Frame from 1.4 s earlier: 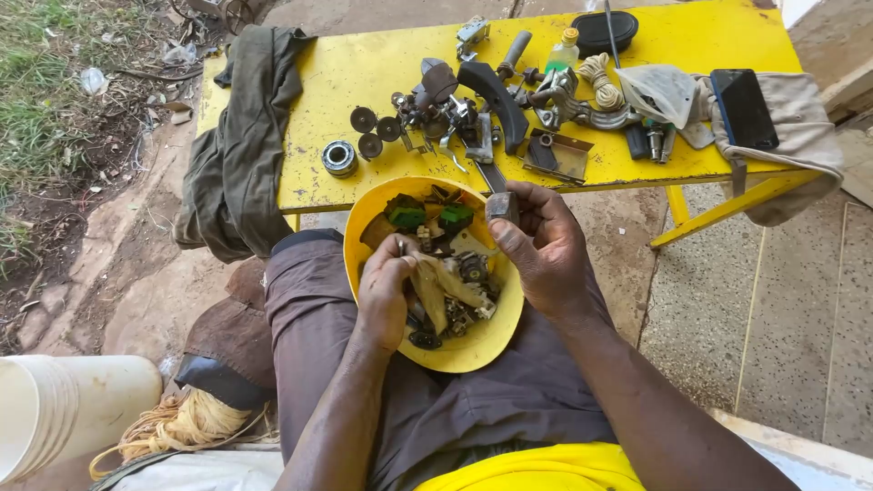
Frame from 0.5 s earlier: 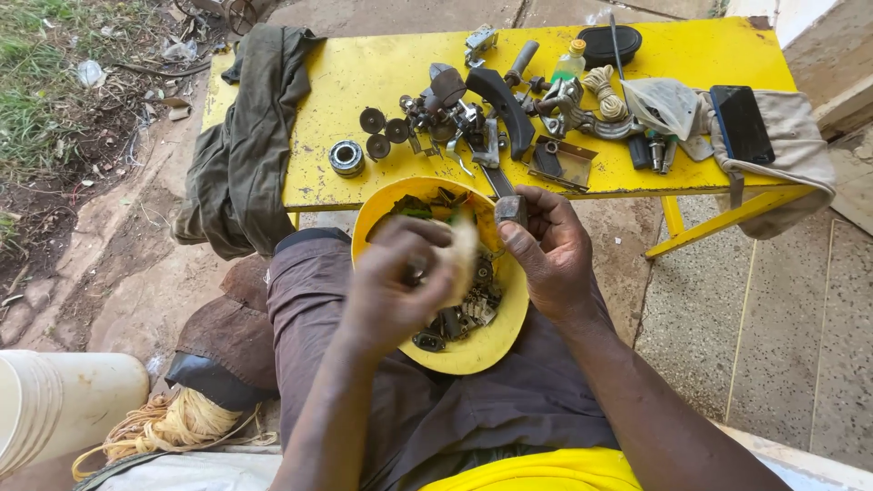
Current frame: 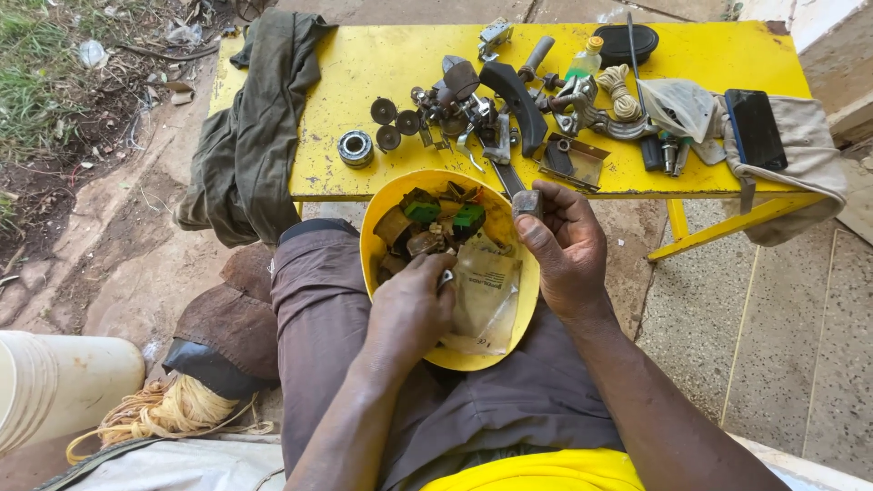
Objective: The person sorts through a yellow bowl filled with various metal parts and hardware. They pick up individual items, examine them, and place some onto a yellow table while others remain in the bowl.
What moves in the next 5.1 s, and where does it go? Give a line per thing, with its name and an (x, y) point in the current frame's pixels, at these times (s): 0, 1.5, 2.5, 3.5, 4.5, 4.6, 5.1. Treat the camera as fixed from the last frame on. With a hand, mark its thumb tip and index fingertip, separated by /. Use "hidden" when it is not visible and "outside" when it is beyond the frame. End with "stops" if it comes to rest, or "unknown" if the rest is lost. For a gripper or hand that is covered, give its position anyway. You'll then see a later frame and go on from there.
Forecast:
small translucent plastic bag: (483, 295) (420, 253) (439, 232) (422, 252) (403, 257) stops
large hexagonal metal fitting: (527, 203) (462, 325) (476, 302) (503, 267) (552, 256) (546, 258) (479, 292)
small flat metal bracket: hidden hidden hidden hidden (358, 262) (375, 267) (419, 267)
left hand: (453, 280)/(453, 260) (370, 226)/(371, 237) (403, 254)/(376, 215) (408, 240)/(389, 238) (344, 254)/(353, 224) (355, 246)/(351, 219) (407, 250)/(387, 228)
right hand: (523, 221)/(539, 185) (457, 343)/(449, 309) (484, 325)/(470, 277) (524, 283)/(508, 241) (596, 239)/(532, 237) (584, 242)/(524, 239) (499, 278)/(473, 261)

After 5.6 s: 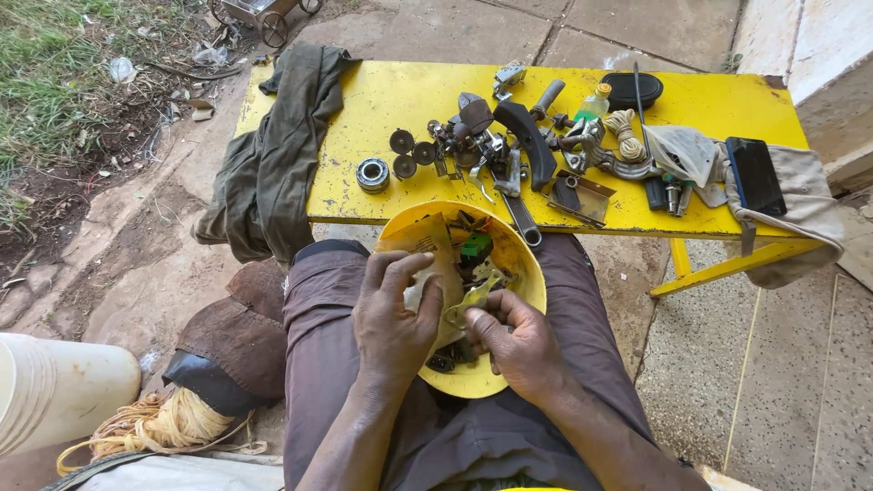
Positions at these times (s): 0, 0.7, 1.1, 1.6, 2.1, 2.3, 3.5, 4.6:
small translucent plastic bag: (430, 266) (438, 297) (416, 267) (345, 127) (365, 115) stops
large hexagonal metal fitting: (488, 327) (526, 324) (522, 325) (531, 330) hidden hidden hidden hidden
left hand: (438, 276)/(430, 257) (431, 288)/(414, 283) (420, 291)/(403, 291) (403, 197)/(361, 188) (378, 257)/(373, 247) (380, 260)/(373, 261) (420, 250)/(419, 219) (414, 285)/(435, 246)
right hand: (471, 312)/(468, 313) (534, 291)/(513, 285) (525, 295)/(508, 289) (529, 302)/(518, 295) (528, 296)/(521, 255) (530, 308)/(522, 295) (472, 347)/(454, 303) (462, 370)/(456, 347)

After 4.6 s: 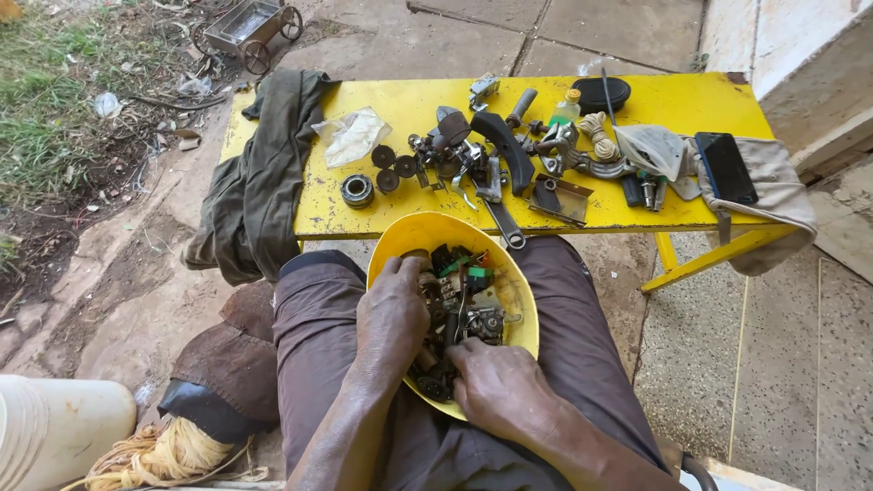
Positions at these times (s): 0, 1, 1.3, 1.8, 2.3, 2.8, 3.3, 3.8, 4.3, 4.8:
left hand: (404, 297)/(422, 257) (447, 360)/(442, 345) (433, 339)/(435, 335) (462, 338)/(480, 327) (502, 316)/(490, 284) (485, 380)/(497, 288) (419, 305)/(447, 279) (463, 376)/(459, 348) (429, 352)/(437, 336) (421, 322)/(443, 312)
right hand: (457, 379)/(450, 356) (488, 272)/(530, 235) (518, 283)/(514, 256) (521, 277)/(509, 248) (520, 274)/(503, 242) (519, 274)/(500, 242) (524, 272)/(507, 242) stops

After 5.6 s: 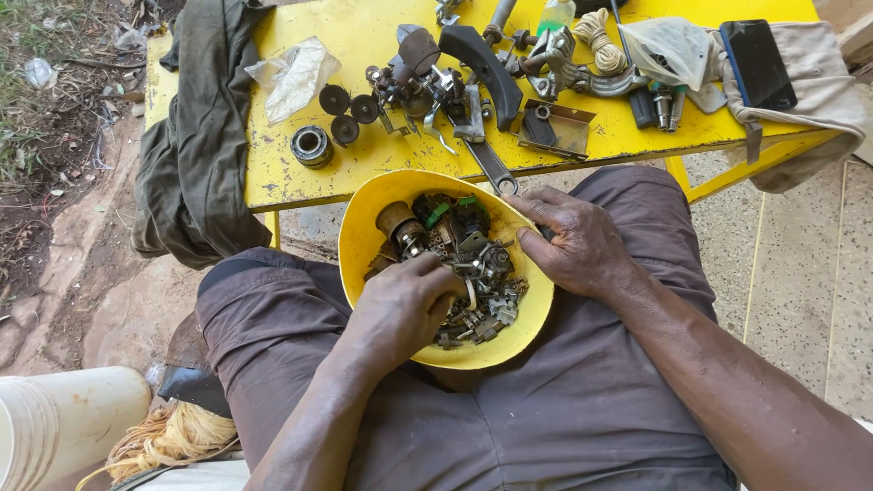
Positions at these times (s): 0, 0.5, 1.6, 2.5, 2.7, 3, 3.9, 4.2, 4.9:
yellow plastic bowl: (446, 269) (445, 270) (445, 268) (444, 274) (442, 272) (443, 271) (447, 267) (448, 267) (463, 281)
left hand: (452, 295)/(455, 294) (461, 298)/(480, 288) (465, 288)/(474, 273) (512, 318)/(507, 269) (496, 284)/(499, 264) (462, 302)/(470, 282) (366, 223)/(307, 185) (370, 255)/(375, 228) (369, 249)/(380, 212)
right hand: (520, 227)/(501, 194) (514, 229)/(496, 196) (516, 230)/(499, 194) (509, 233)/(489, 199) (513, 230)/(494, 198) (517, 231)/(495, 195) (517, 226)/(498, 193) (517, 220)/(505, 194) (462, 336)/(466, 332)

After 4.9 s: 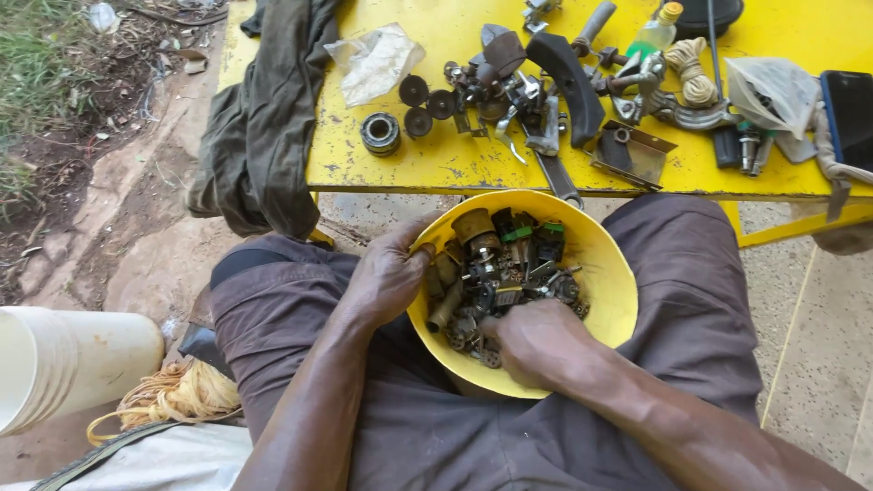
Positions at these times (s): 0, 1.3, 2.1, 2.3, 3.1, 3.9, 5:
small round white part: hidden (484, 343) (472, 344) (472, 344) (464, 340) (454, 316) (454, 316)
right hand: (505, 348)/(507, 344) (511, 358)/(492, 337) (515, 362)/(507, 345) (523, 361)/(512, 354) (495, 358)/(462, 328) (512, 363)/(478, 354) (511, 354)/(476, 352)

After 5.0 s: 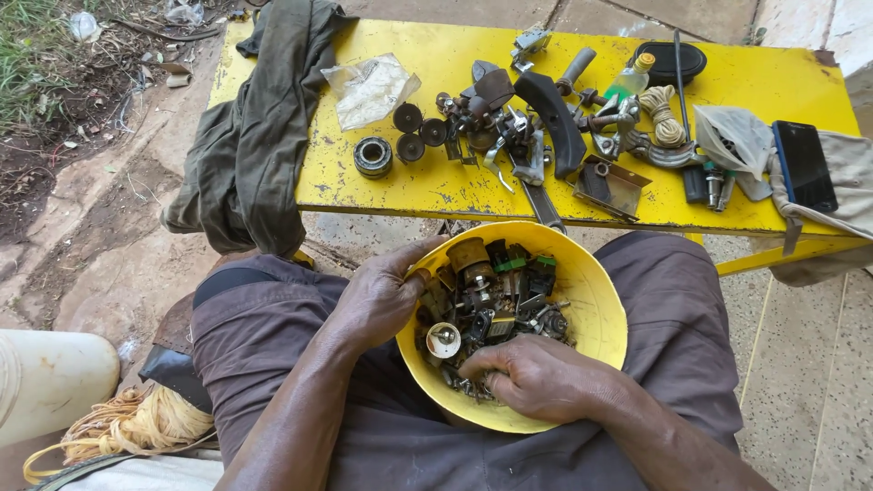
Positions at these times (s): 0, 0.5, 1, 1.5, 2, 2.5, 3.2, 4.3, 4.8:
right hand: (496, 376)/(460, 375) (496, 369)/(460, 367) (500, 377)/(469, 382) (506, 365)/(474, 375) (513, 370)/(469, 367) (506, 376)/(468, 396) (510, 376)/(476, 389) (510, 390)/(492, 412) (522, 385)/(497, 403)

